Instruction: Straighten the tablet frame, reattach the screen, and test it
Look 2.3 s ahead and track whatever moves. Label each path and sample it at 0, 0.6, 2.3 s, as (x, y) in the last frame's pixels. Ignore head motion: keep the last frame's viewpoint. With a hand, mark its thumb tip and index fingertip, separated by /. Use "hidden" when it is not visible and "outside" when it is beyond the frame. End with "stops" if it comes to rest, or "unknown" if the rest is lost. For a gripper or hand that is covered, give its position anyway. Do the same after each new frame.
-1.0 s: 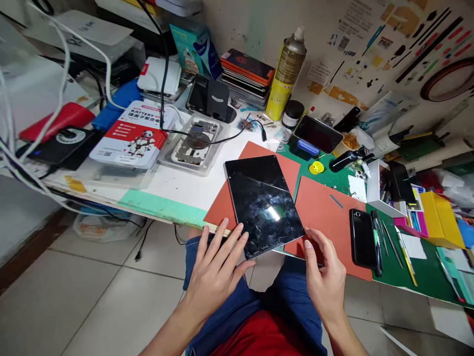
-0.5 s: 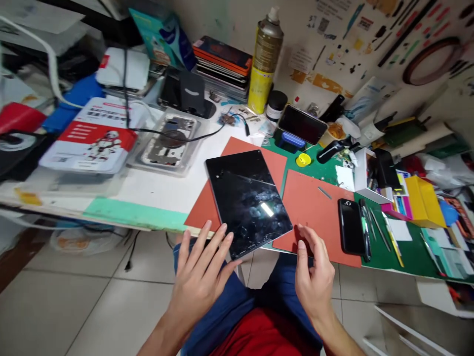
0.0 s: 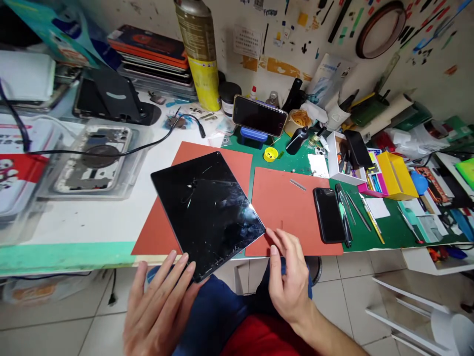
left hand: (198, 275)/(194, 265) (193, 275)/(199, 263) (179, 286)/(195, 266)
right hand: (277, 252)/(270, 232) (284, 254)/(275, 252) (282, 222)/(254, 241)

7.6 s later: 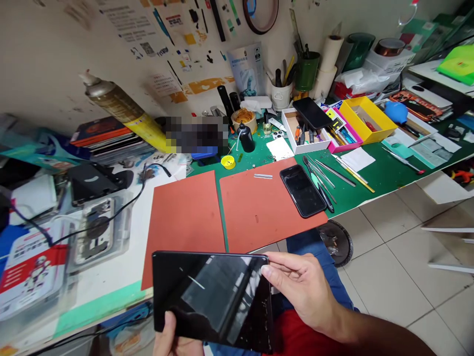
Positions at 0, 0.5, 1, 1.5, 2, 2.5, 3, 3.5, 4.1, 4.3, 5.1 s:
black tablet with cracked screen: (213, 299) (205, 312) (199, 315) (191, 314) (189, 317) (196, 312) (221, 314) (220, 313) (226, 313) (225, 313) (221, 302)
left hand: (169, 310)/(169, 291) (162, 322)/(162, 303) (149, 327)/(154, 305) (146, 329)/(139, 307) (142, 330)/(136, 313) (142, 333)/(126, 318) outside/(112, 353) outside/(125, 337) (171, 322)/(182, 299) (172, 322)/(180, 304) (165, 323)/(170, 304)
right hand: (262, 269)/(255, 284) (235, 286)/(225, 283) (235, 289)/(226, 297) (244, 295)/(221, 294) (243, 295)/(222, 297) (255, 280)/(243, 274) unknown

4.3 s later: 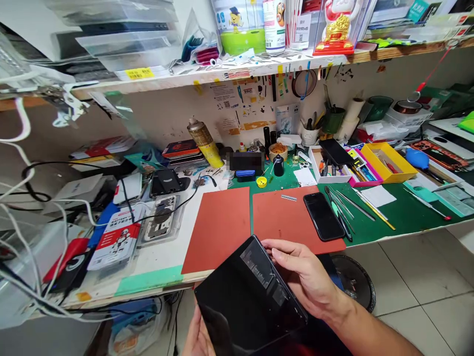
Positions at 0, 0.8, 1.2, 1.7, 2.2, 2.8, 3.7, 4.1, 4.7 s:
black tablet with cracked screen: (250, 305) (250, 291) (250, 287) (248, 287) (246, 287) (247, 286) (246, 287) (255, 295) (261, 287)
right hand: (271, 254)/(259, 245) (276, 247)/(268, 237) (278, 241)/(271, 232) (277, 239)/(270, 230) (275, 237)/(268, 229) (276, 237)/(269, 228) (286, 249)/(279, 236) (290, 247)/(283, 235) (297, 244)/(288, 235)

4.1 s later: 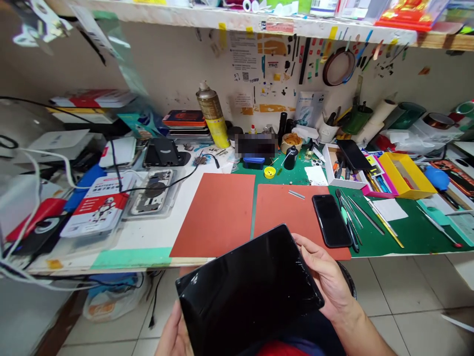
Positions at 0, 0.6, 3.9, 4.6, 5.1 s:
black tablet with cracked screen: (250, 295) (257, 287) (243, 319) (268, 328) (268, 321)
left hand: (187, 305)/(197, 281) (189, 294)/(204, 268) unknown
right hand: (300, 251)/(290, 235) (303, 247)/(293, 235) (299, 286)/(285, 284) (318, 261)/(314, 251) (315, 259)/(313, 250)

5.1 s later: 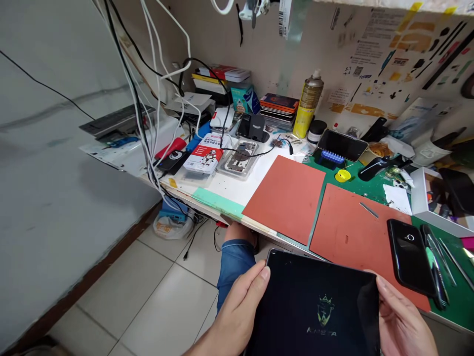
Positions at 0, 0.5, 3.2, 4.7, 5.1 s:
black tablet with cracked screen: (317, 311) (320, 314) (330, 205) (325, 160) (328, 162)
left hand: (261, 272)/(261, 264) (261, 272)/(266, 263) (258, 203)/(266, 193) (288, 135)/(296, 136) (288, 135)/(298, 136)
right hand: (378, 283)/(371, 272) (378, 286)/(374, 274) (384, 167)/(375, 171) (366, 156)/(354, 157) (368, 157)/(356, 158)

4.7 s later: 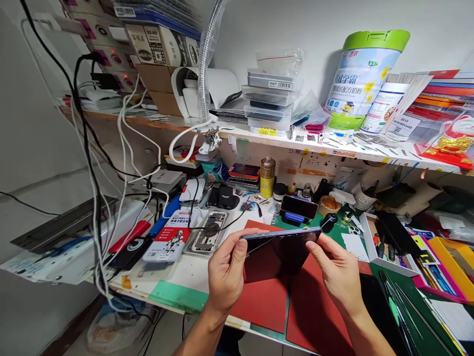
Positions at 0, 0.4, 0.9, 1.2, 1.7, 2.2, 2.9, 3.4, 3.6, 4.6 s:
black tablet with cracked screen: (278, 252) (280, 254) (280, 255) (277, 255) (277, 252) (278, 247) (289, 293) (289, 305) (287, 315) (278, 333)
left hand: (242, 240)/(253, 230) (240, 245)/(254, 232) (241, 248)/(255, 231) (242, 246)/(251, 234) (242, 239)/(242, 229) (243, 233)/(246, 223) (244, 235)/(240, 234) (234, 245)/(245, 238) (235, 266)/(245, 255) (232, 277)/(239, 267)
right hand: (307, 243)/(303, 239) (309, 244)/(305, 238) (307, 247)/(306, 236) (306, 242)/(302, 242) (308, 239)/(303, 243) (311, 232)/(303, 241) (315, 244)/(309, 263) (317, 249)/(312, 263) (313, 251)/(303, 254) (321, 310)/(310, 323)

